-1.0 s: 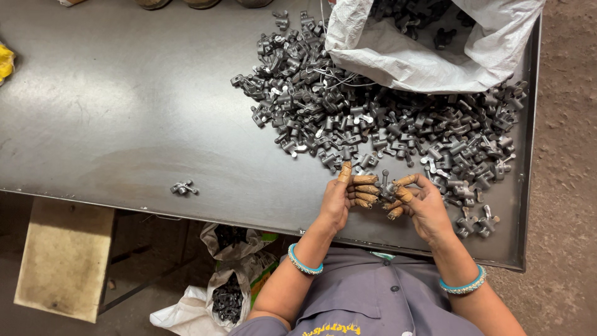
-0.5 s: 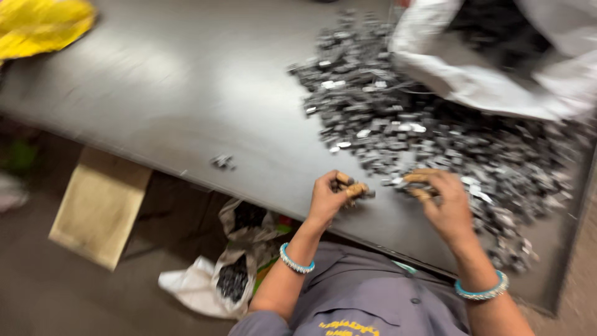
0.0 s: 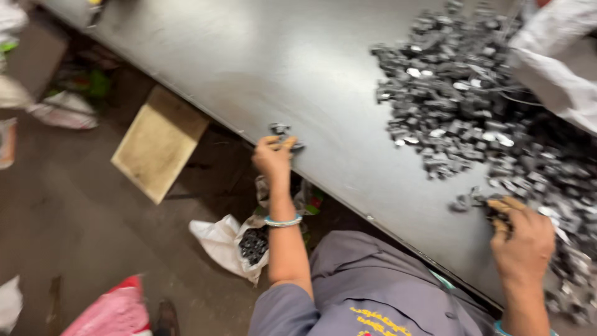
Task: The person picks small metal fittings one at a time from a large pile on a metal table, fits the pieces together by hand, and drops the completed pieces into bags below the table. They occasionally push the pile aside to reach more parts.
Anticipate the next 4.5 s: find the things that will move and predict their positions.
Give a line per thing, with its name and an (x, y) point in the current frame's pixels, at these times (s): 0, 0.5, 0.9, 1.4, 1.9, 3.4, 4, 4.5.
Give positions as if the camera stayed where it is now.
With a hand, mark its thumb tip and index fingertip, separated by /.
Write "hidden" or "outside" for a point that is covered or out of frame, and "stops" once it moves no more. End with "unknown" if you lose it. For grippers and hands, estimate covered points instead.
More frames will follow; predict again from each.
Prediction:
grey metal fitting: (494, 210) (490, 233) (499, 235) outside hidden hidden hidden hidden
grey metal fitting: (465, 201) (465, 201) (465, 201) (465, 201) (490, 224) hidden hidden hidden
grey metal fitting: hidden hidden hidden hidden hidden (476, 225) (493, 231) (501, 223)
small bunch of metal fittings: hidden (437, 168) (437, 168) (437, 168) (435, 173) (436, 189) (445, 197) (451, 203)
left hand: (294, 136)/(278, 137) (424, 194)/(424, 135) (420, 192)/(439, 144) (418, 191)/(439, 147) (430, 204)/(440, 168) (431, 206)/(429, 151) (438, 216)/(436, 175) (437, 223)/(438, 181)
right hand: (500, 220)/(498, 209) (479, 237)/(499, 225) (521, 241)/(511, 229) (526, 208)/(561, 186) (487, 232)/(494, 218) (472, 247)/(492, 220) (512, 239)/(512, 231) (494, 230)/(499, 211)

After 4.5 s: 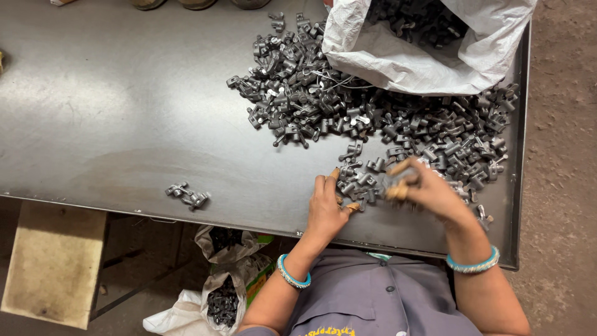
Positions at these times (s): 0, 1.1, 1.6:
small bunch of metal fittings: (356, 184) (375, 181) (370, 174)
grey metal fitting: hidden (404, 180) (370, 199)
left hand: (354, 206)/(337, 171) (374, 196)/(370, 175) (352, 200)/(352, 192)
right hand: (393, 191)/(390, 174) (420, 178)/(417, 160) (385, 207)/(385, 192)

